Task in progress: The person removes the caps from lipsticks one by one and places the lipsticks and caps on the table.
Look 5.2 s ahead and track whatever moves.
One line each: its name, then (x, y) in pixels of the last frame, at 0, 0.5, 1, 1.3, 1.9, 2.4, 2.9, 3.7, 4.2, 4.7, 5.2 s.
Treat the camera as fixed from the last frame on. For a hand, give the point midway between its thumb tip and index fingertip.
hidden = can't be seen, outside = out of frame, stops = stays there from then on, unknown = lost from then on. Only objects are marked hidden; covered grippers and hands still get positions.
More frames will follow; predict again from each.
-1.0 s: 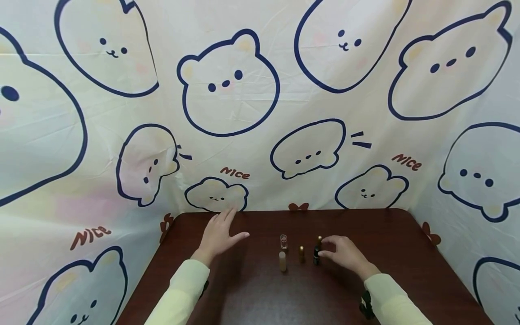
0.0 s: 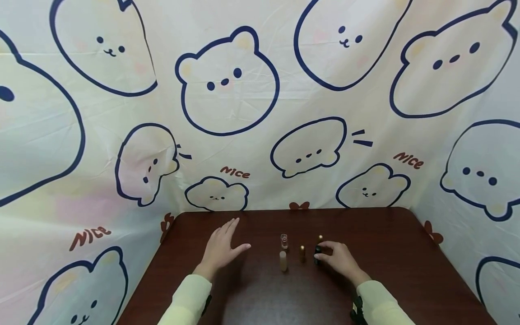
black lipstick with pink tube: (318, 260) (318, 260) (317, 260) (316, 257) (315, 248) (312, 240) (308, 237) (305, 234) (301, 232) (295, 232) (292, 232)
black lipstick cap: (318, 250) (318, 250) (320, 250) (322, 246) (325, 241) (326, 235) (323, 232) (321, 230) (318, 229) (312, 229) (310, 230)
left hand: (239, 232) (240, 241) (243, 245) (243, 246) (245, 246) (250, 242) (257, 238) (268, 236) (278, 232) (283, 231) (287, 231)
right hand: (311, 251) (310, 252) (312, 250) (314, 248) (317, 242) (318, 234) (314, 232) (312, 229) (310, 227) (304, 227) (302, 228)

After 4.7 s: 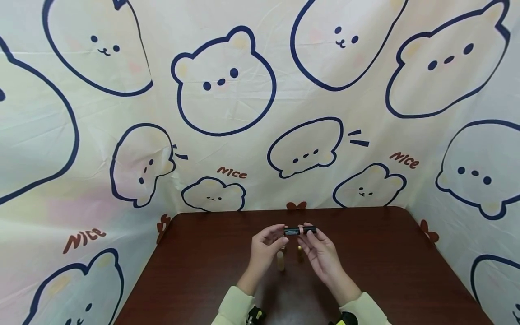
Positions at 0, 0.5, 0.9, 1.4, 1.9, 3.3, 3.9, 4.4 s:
black lipstick with pink tube: (292, 232) (290, 232) (289, 232) (288, 233) (288, 234) (286, 235) (284, 233) (278, 232)

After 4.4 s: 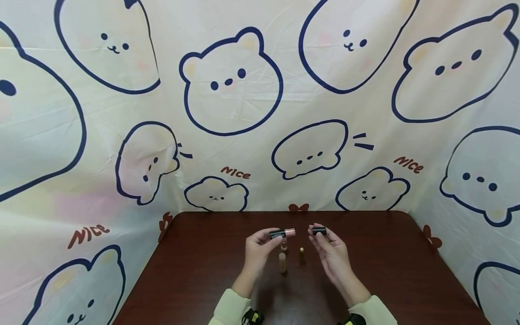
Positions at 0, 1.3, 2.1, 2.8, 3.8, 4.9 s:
black lipstick with pink tube: (282, 233) (267, 238) (253, 238) (242, 237) (219, 240) (202, 244)
black lipstick cap: (319, 231) (344, 227) (358, 232) (372, 238) (391, 249) (391, 260)
left hand: (275, 233) (261, 239) (249, 237) (239, 239) (217, 240) (201, 245)
right hand: (310, 228) (336, 225) (349, 229) (363, 237) (384, 250) (384, 262)

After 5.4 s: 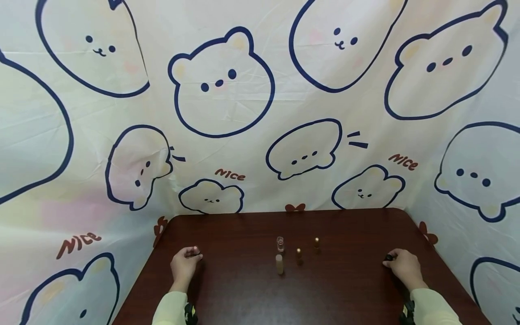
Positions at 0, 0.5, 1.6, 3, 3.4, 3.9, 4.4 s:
right hand: (381, 261) (381, 261) (383, 249) (321, 241) (313, 243) stops

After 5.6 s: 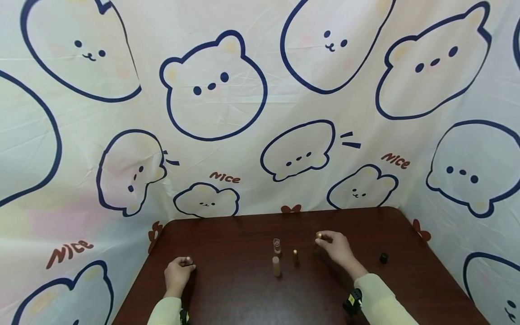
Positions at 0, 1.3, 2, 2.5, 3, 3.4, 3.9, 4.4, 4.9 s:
gold lipstick: (317, 245) (309, 231) (304, 227) (302, 224) (300, 223) (297, 221) (294, 222) (293, 223) (289, 225)
gold lipstick cap: (319, 236) (320, 225) (318, 223) (317, 221) (314, 220) (312, 219) (309, 220) (308, 221) (304, 222)
left hand: (186, 265) (181, 255) (185, 247) (200, 238) (227, 234) (241, 233) (258, 231) (273, 228) (283, 227)
right hand: (311, 238) (313, 225) (310, 224) (309, 221) (306, 219) (303, 218) (302, 220) (300, 220) (296, 221)

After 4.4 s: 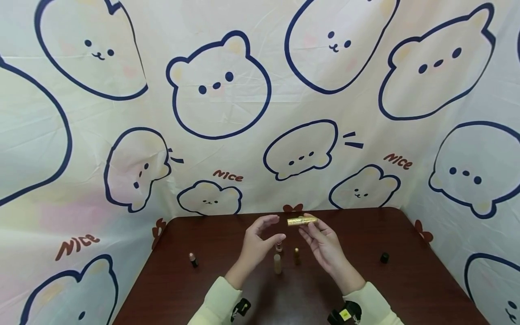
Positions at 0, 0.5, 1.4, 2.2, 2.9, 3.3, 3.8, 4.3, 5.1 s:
gold lipstick: (295, 221) (291, 223) (289, 226) (289, 227) (286, 223) (284, 224) (281, 224) (273, 225) (260, 231)
gold lipstick cap: (310, 219) (306, 220) (304, 222) (303, 224) (309, 222) (311, 221) (316, 221) (327, 222) (342, 224)
left hand: (276, 226) (285, 225) (285, 226) (285, 227) (278, 226) (276, 225) (272, 224) (266, 225) (253, 232)
right hand: (302, 218) (298, 220) (296, 221) (295, 222) (302, 220) (303, 220) (308, 220) (319, 219) (336, 222)

